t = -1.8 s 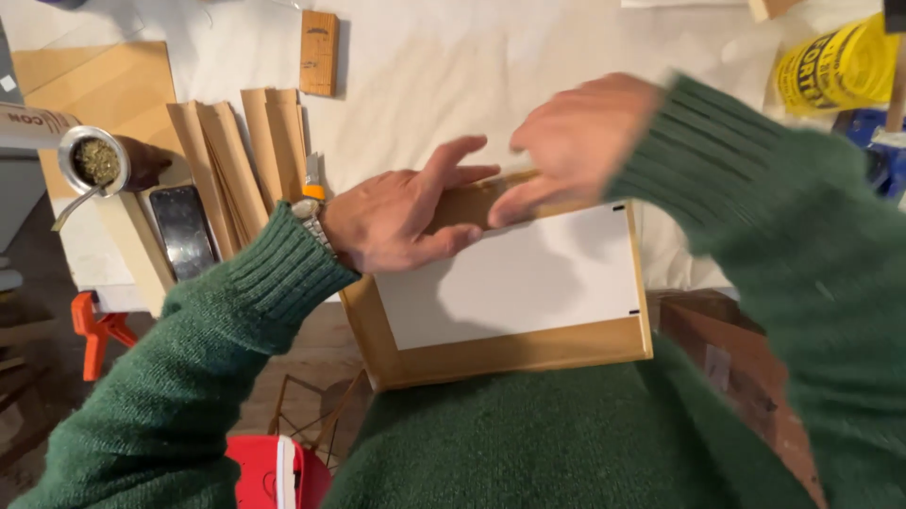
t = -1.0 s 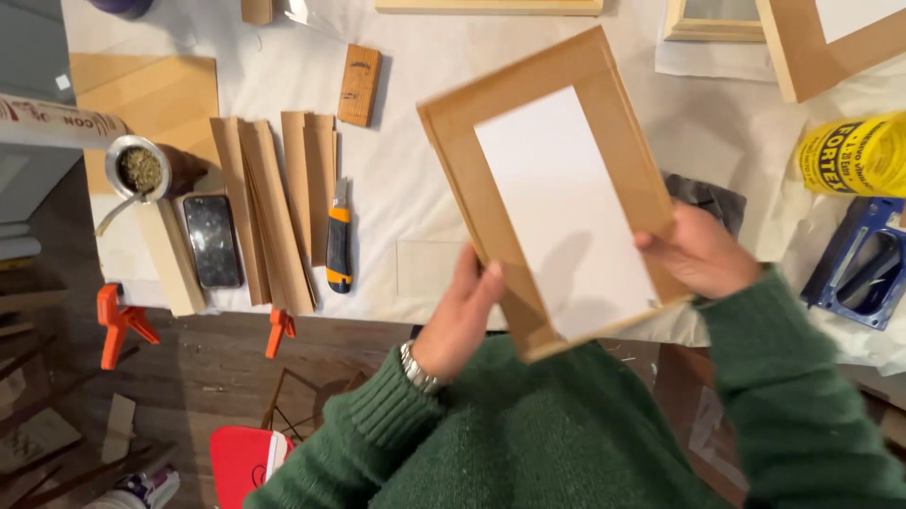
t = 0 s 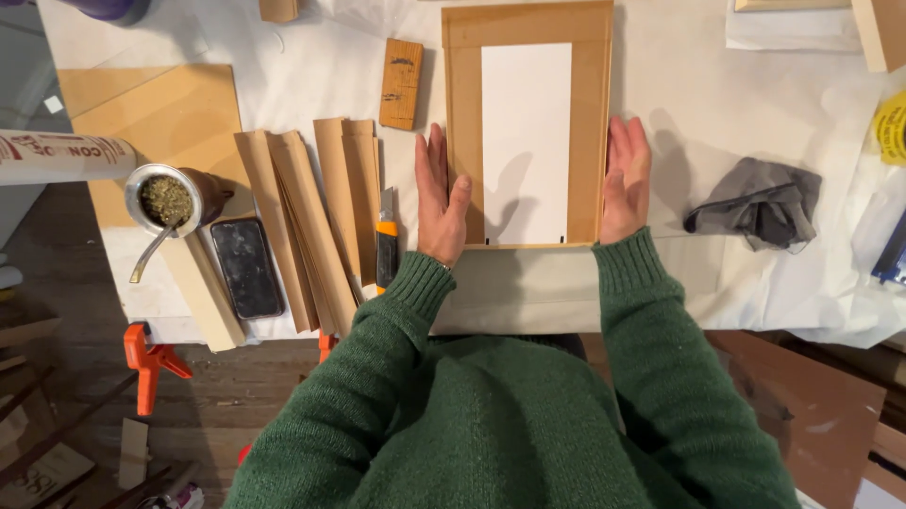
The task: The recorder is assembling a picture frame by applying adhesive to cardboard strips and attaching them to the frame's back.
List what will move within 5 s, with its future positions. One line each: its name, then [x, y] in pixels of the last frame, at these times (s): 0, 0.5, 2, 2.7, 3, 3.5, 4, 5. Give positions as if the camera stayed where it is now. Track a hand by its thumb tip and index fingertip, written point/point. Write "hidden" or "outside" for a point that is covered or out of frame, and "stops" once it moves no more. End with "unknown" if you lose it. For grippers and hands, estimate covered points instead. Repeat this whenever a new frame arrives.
wooden picture frame with white backing: [527, 127] [529, 126] [515, 160] stops
short brown cardboard strip: hidden hidden hidden hidden hidden [405, 289] [556, 280] [554, 282]
orange and black utility knife: [386, 243] [386, 243] [386, 243] [386, 243] [386, 243] [386, 243] [386, 243] [357, 235]
left hand: [466, 176]/[419, 132] [470, 160]/[417, 113] [416, 357]/[388, 312] [398, 374]/[386, 341] [395, 368]/[381, 336] [370, 363]/[343, 352] [476, 377]/[470, 363] [364, 264]/[341, 259]
right hand: [616, 175]/[636, 122] [631, 155]/[645, 98] [364, 500]/[358, 422] unknown

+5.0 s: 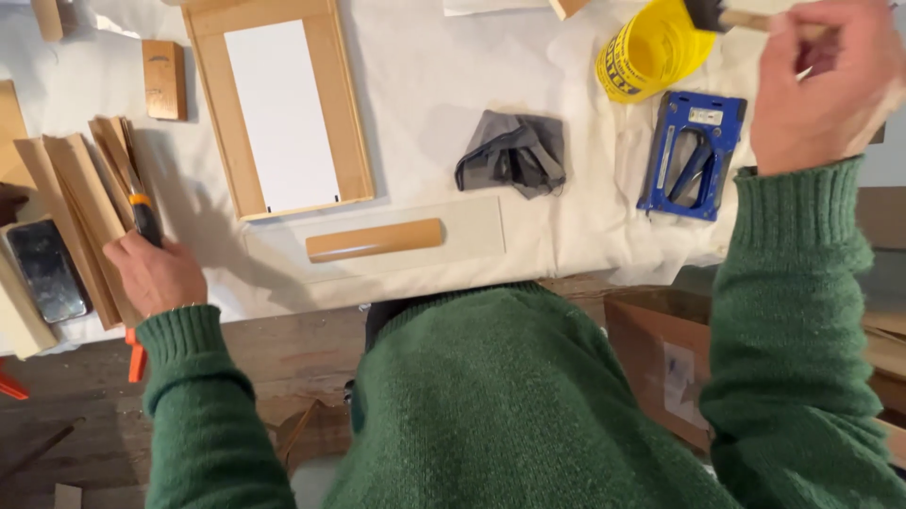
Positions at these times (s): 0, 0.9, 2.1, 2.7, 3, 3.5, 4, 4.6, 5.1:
orange and black utility knife: [144, 215] [233, 279] [232, 269] [240, 264] [238, 259] [276, 227] hidden hidden hidden
black foam brush with wooden handle: [736, 17] [608, 147] [341, 245] [404, 228] [443, 236] [430, 265] [276, 271] [292, 277] [315, 274]
left hand: [168, 245]/[142, 242] [212, 298]/[219, 272] [197, 283]/[223, 262] [194, 279]/[221, 258] [190, 274]/[220, 255] [241, 227]/[265, 214] [384, 213]/[383, 208] [392, 212]/[394, 209] [389, 216]/[387, 211]
right hand: [783, 54]/[793, 40] [600, 178]/[612, 185] [360, 244]/[367, 237] [409, 239]/[415, 232] [443, 246]/[446, 242] [436, 283]/[438, 282] [289, 301]/[278, 284] [308, 309]/[297, 290] [334, 288]/[325, 269]

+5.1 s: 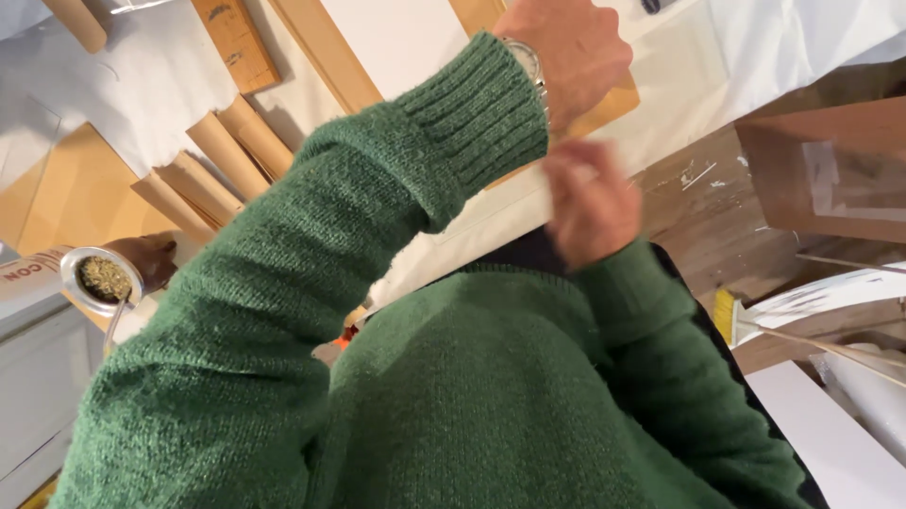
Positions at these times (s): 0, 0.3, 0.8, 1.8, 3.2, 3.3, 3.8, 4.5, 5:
short brown cardboard strip: [587, 120] [587, 120] [587, 120] [587, 120] [587, 120] [587, 120] [499, 189] [400, 307] [381, 197]
orange and black utility knife: hidden hidden hidden [536, 58] [553, 2] stops
black foam brush with wooden handle: [514, 189] [526, 181] [546, 167] outside hidden hidden hidden hidden hidden
left hand: [583, 78]/[576, 73] [577, 74]/[577, 77] [572, 77]/[569, 77] [529, 93]/[515, 49] [428, 242]/[397, 218] [416, 252]/[384, 230] [402, 269]/[367, 251] [405, 278]/[392, 260] [346, 220]/[353, 203]
right hand: [541, 198]/[527, 179] [530, 207]/[517, 190] [544, 216]/[526, 204] outside [625, 110]/[612, 114] [621, 107]/[610, 115] [612, 104]/[607, 109] [510, 196]/[501, 194] [504, 69]/[504, 59]

